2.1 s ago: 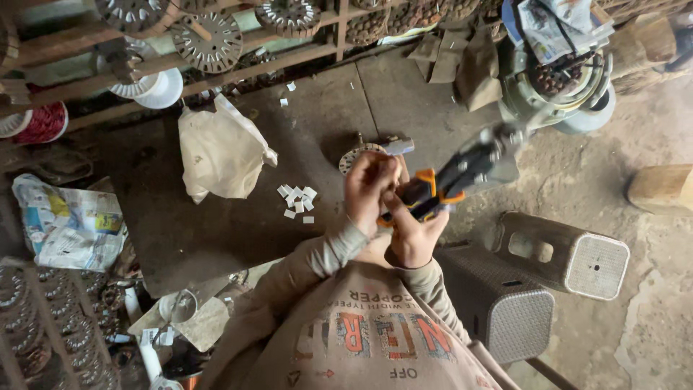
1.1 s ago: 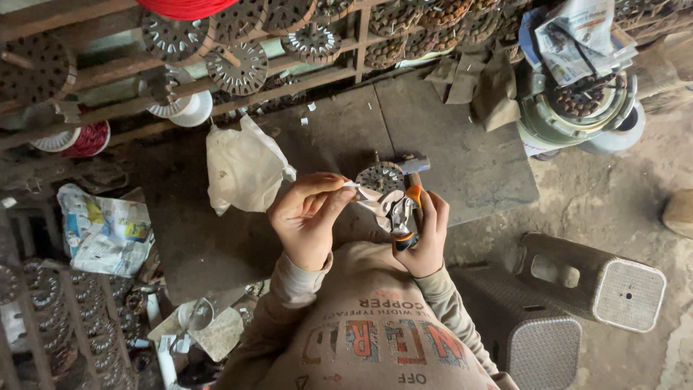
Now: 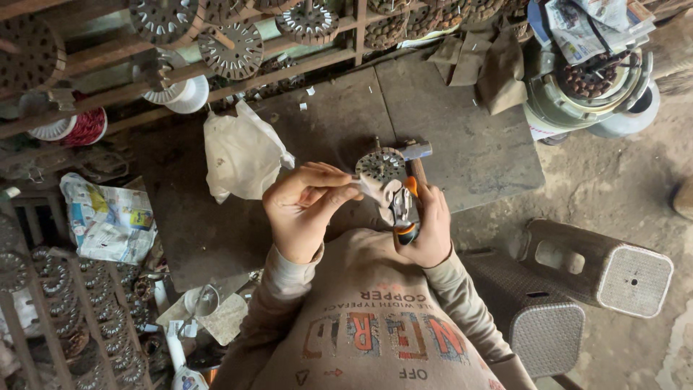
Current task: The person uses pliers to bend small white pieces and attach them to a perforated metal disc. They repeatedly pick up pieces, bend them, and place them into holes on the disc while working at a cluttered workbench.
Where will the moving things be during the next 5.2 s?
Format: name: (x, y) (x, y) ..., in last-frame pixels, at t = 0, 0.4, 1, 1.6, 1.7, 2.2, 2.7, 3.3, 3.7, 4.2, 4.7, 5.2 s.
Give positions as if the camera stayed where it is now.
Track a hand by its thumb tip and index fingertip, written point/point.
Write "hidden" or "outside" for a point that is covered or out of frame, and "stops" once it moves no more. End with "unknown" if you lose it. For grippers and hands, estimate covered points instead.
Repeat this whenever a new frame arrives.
snips with orange and black handles: (398, 204) (396, 207) (404, 192) (440, 152) (440, 152) (440, 152) (440, 152) (440, 152) (440, 152) (440, 152) (440, 152) (436, 144)
perforated metal disc with shaft: (381, 167) (381, 167) (381, 167) (381, 167) (381, 167) (381, 167) (381, 167) (376, 111) (368, 76) (364, 80) (372, 107) (301, 84)
small white piece: (356, 182) (355, 182) (358, 174) (360, 187) (363, 187) (370, 196) (368, 194) hidden hidden hidden hidden hidden
left hand: (351, 189)/(344, 178) (350, 192)/(344, 180) (352, 184)/(345, 168) (355, 191)/(354, 186) (358, 192)/(357, 187) (368, 199)/(366, 196) (364, 194)/(356, 190) (362, 151)/(365, 134) (371, 151)/(371, 131) (373, 144)/(368, 133) (371, 150)/(366, 137) (314, 169)/(310, 161)
right hand: (401, 222)/(420, 185) (399, 221)/(417, 187) (403, 217)/(422, 188) (405, 178)/(415, 172) (384, 195)/(381, 188) (378, 197)/(377, 193) (369, 198)/(371, 191) (376, 152)/(380, 147) (377, 137)/(383, 129) (378, 138)/(385, 125) (377, 141)/(386, 126) (416, 164)/(438, 155)

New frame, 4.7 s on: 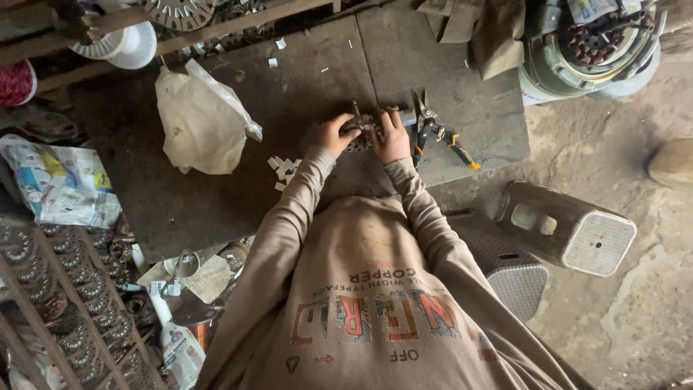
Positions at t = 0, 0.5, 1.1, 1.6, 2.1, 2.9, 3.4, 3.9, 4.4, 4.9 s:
snips with orange and black handles: (431, 125) (432, 117) (352, 151) (334, 177) (360, 153) (328, 171) (329, 173) (330, 182) (340, 180) (417, 126)
perforated metal disc with shaft: (363, 129) (270, 106) stops
small white piece: hidden hidden hidden hidden (253, 159) (279, 133) (277, 144) (280, 163) (284, 173) (295, 173)
left hand: (361, 130)/(356, 115) (297, 149)/(293, 141) (341, 194)/(322, 111) (341, 202)/(339, 175) (256, 164)/(250, 149) (272, 142)/(270, 130) (271, 152)/(266, 144) (275, 172)/(270, 166) (276, 178)/(270, 170) (289, 176)/(290, 168)
right hand: (368, 124)/(378, 108) (409, 144)/(433, 133) (347, 209)/(362, 188) (324, 201)/(343, 167) (336, 198)/(347, 186) (335, 204)/(342, 175) (337, 211)/(351, 176) (337, 208)/(357, 177) (351, 203)/(363, 179) (397, 150)/(441, 132)

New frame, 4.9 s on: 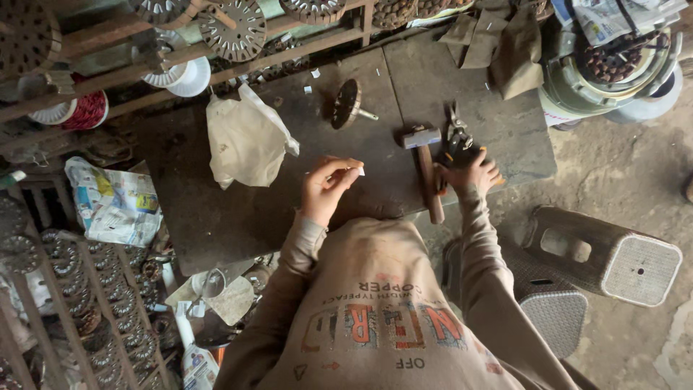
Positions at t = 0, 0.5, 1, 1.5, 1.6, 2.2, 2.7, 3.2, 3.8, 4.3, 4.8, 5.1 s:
perforated metal disc with shaft: (346, 104) (346, 104) (346, 104) (346, 104) (346, 104) (348, 108) (380, 146) (386, 154) (379, 154) stops
small white piece: (361, 170) (377, 176) (379, 170) (382, 187) (383, 182) (382, 186) (396, 162) hidden hidden hidden hidden hidden
left hand: (355, 172)/(357, 166) (370, 180)/(373, 173) (371, 178)/(372, 171) (379, 187)/(371, 183) (378, 186)/(370, 182) (367, 131)/(342, 105) (379, 141)/(375, 120) (376, 159)/(381, 134) (379, 156)/(373, 146) (376, 163)/(365, 151) (375, 156)/(365, 148) (379, 154)/(369, 148)
right hand: (440, 166)/(483, 147) (383, 179)/(376, 179) (387, 179)/(387, 173) (388, 183)/(388, 179) (386, 189)/(389, 179) (382, 191)/(389, 185) (396, 166)/(401, 166) (387, 156)/(393, 156) (383, 154)/(387, 140) (387, 156)/(391, 137) (380, 155)/(388, 137) (379, 153)/(387, 134)

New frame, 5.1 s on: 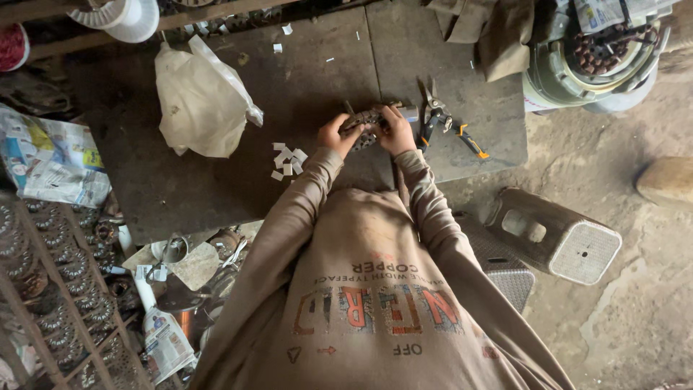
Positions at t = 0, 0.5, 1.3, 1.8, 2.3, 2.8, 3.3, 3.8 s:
perforated metal disc with shaft: (364, 126) (360, 147) (412, 226) (425, 237) (449, 230) (497, 218) (557, 234) (633, 294)
left hand: (364, 127)/(354, 118) (360, 143)/(351, 124) (403, 217)/(401, 181) (412, 209)/(400, 182) (399, 196)/(398, 164) (438, 222)/(435, 149) (466, 228)/(472, 164) (473, 232)/(477, 198)
right hand: (365, 126)/(375, 106) (375, 138)/(383, 127) (438, 197)/(437, 188) (431, 196)/(429, 177) (440, 197)/(433, 187) (465, 213)/(478, 206) (495, 217)/(506, 201) (517, 246)/(537, 218)

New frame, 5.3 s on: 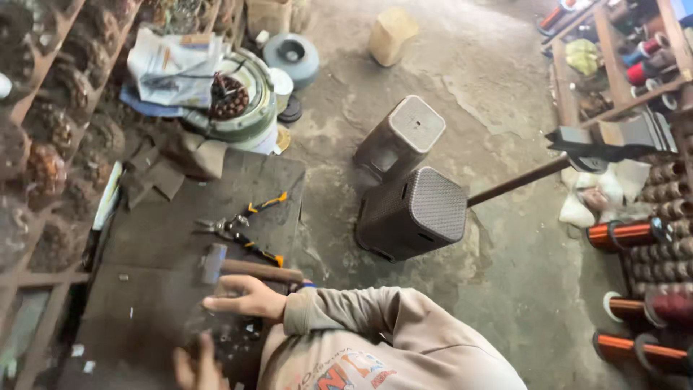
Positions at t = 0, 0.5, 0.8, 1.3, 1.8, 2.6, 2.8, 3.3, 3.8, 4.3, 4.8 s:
snips with orange and black handles: (233, 227) (233, 227) (233, 227) (233, 227) (233, 227) (233, 227) (233, 227) (233, 227) (233, 227) (210, 224) (211, 246)
perforated metal disc with shaft: (230, 334) (229, 287) (225, 283) (226, 283) (224, 285) (228, 284) (234, 271) (230, 257) stops
hammer with wooden handle: (240, 269) (240, 269) (240, 269) (240, 269) (240, 269) (218, 245) (212, 249) (211, 314) (224, 300) (215, 293) (215, 293)
small white piece: (217, 371) (217, 371) (217, 371) (217, 371) (217, 371) (217, 371) (217, 371) (217, 371) (217, 371) (211, 385) (216, 370)
left hand: (203, 339)/(193, 331) (215, 295)/(201, 295) (217, 293)/(201, 293) (223, 284)/(210, 280) (222, 297)/(194, 296) (215, 299)/(196, 301) (223, 295)/(206, 297) (215, 357)/(212, 354) (223, 358)/(209, 363) (244, 362)/(226, 371) (238, 352)/(234, 354)
right hand: (213, 309)/(209, 300) (226, 266)/(217, 252) (227, 279)/(228, 270) (232, 281)/(232, 270) (238, 259)/(238, 248) (243, 256)/(246, 245) (242, 264)/(249, 258) (245, 329)/(248, 315) (246, 315)/(248, 296) (245, 246)/(253, 226) (260, 249)/(268, 235)

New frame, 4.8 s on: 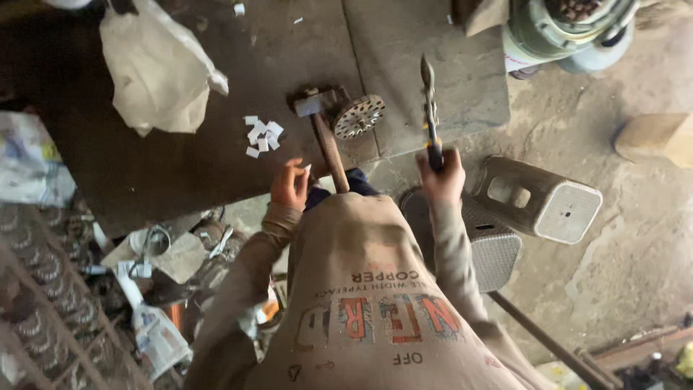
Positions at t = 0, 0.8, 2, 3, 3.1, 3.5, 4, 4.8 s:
snips with orange and black handles: (431, 114) (487, 186) (532, 163) (528, 167) (507, 130) (449, 92) (458, 90) (458, 90)
small white piece: (307, 168) (435, 134) (542, 141) (541, 162) (518, 151) (399, 155) (381, 164) (395, 151)
left hand: (306, 170)/(302, 167) (443, 142)/(432, 142) (543, 154)/(544, 141) (540, 175)/(542, 163) (519, 165)/(518, 154) (398, 161)/(393, 153) (375, 169)/(373, 161) (389, 146)/(383, 141)
right hand: (419, 154)/(435, 157) (431, 199)/(448, 173) (521, 180)/(556, 146) (506, 177)/(527, 147) (486, 159)/(506, 136) (430, 120)/(467, 88) (394, 177)/(394, 170) (399, 160)/(407, 151)

